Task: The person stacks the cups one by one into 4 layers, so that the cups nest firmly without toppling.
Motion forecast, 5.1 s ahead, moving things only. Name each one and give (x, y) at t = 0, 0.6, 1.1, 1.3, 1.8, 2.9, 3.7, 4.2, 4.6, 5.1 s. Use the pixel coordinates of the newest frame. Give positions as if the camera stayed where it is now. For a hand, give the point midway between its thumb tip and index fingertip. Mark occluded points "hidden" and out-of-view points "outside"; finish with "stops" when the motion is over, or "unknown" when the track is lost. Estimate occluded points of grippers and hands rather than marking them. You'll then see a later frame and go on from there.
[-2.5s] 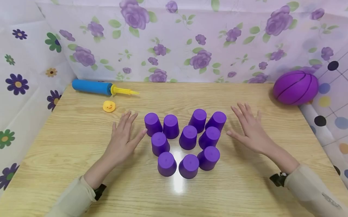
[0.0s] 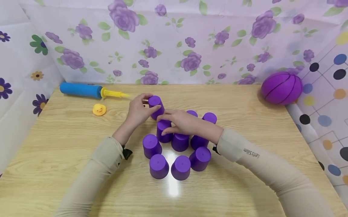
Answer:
purple plastic cup: (164, 131) (165, 132) (165, 133) (165, 132) (164, 133) (175, 108) (172, 106) stops
left hand: (155, 101) (155, 101) (143, 114) (142, 130) (153, 140) (152, 142) stops
right hand: (158, 126) (159, 127) (160, 128) (160, 127) (159, 126) (174, 103) (168, 103) unknown

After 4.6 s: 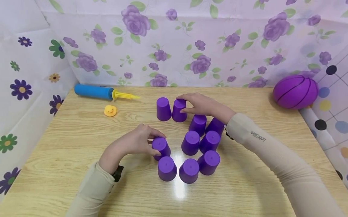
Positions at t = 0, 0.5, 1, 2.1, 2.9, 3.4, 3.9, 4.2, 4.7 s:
purple plastic cup: (160, 148) (161, 148) (161, 148) (162, 135) (184, 94) (194, 92) (196, 101) (195, 104) (195, 106)
purple plastic cup: (198, 124) (198, 124) (198, 124) (208, 125) (204, 123) (203, 123) (205, 122) (207, 122) (209, 122)
left hand: (161, 146) (162, 146) (162, 146) (161, 131) (180, 89) (191, 86) (196, 96) (197, 101) (196, 104)
right hand: (177, 105) (177, 104) (192, 111) (194, 120) stops

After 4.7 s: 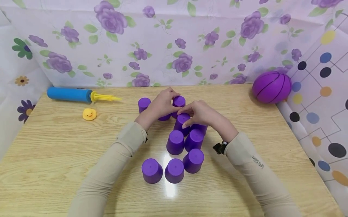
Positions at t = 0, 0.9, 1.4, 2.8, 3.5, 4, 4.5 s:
purple plastic cup: (183, 123) (183, 125) (182, 124) (192, 113) (200, 104) (197, 105) (194, 109)
left hand: (179, 103) (177, 103) (174, 130) (176, 140) stops
right hand: (179, 120) (178, 121) (177, 121) (192, 108) (200, 99) (195, 99) (191, 101)

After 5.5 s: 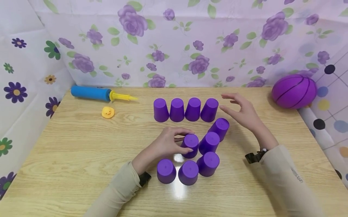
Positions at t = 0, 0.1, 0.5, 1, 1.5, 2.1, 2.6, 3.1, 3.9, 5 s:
purple plastic cup: (190, 146) (190, 146) (190, 146) (185, 139) (167, 115) (165, 94) (168, 94) stops
purple plastic cup: (219, 129) (219, 129) (219, 129) (221, 131) (221, 131) (220, 130) (222, 130) (223, 131) (224, 113) (199, 92)
left hand: (190, 142) (190, 142) (191, 142) (184, 135) (165, 110) (163, 87) (166, 86) (167, 88) (166, 92) (169, 150)
right hand: (218, 102) (218, 105) (215, 119) (217, 124) (218, 127) (217, 127) unknown

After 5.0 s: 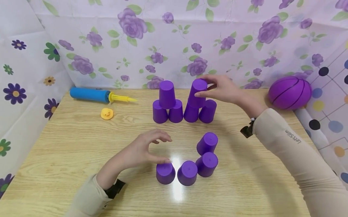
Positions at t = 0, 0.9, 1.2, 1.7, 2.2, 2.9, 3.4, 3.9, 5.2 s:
purple plastic cup: (197, 93) (186, 93) (184, 94) (185, 94) (190, 95) stops
purple plastic cup: (165, 172) (166, 171) (165, 170) (165, 169) (167, 169) (169, 154) (181, 131) (198, 103) (205, 92)
left hand: (169, 150) (165, 170) (164, 168) (164, 167) (166, 167) (168, 151) (178, 127) (196, 100) (207, 88)
right hand: (193, 89) (181, 87) (180, 87) (184, 85) (201, 90) (208, 124) (205, 140) stops

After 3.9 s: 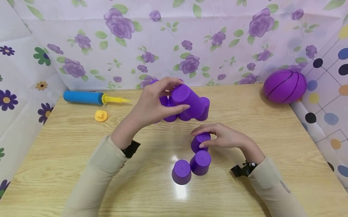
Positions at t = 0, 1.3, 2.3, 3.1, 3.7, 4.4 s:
purple plastic cup: (186, 101) (196, 90) (195, 92) stops
purple plastic cup: (201, 142) (202, 143) (202, 142) (202, 142) (209, 132) (215, 101)
left hand: (183, 98) (197, 86) (197, 87) (174, 96) (188, 154) (185, 169)
right hand: (194, 141) (197, 141) (197, 141) (198, 140) (206, 127) (212, 98)

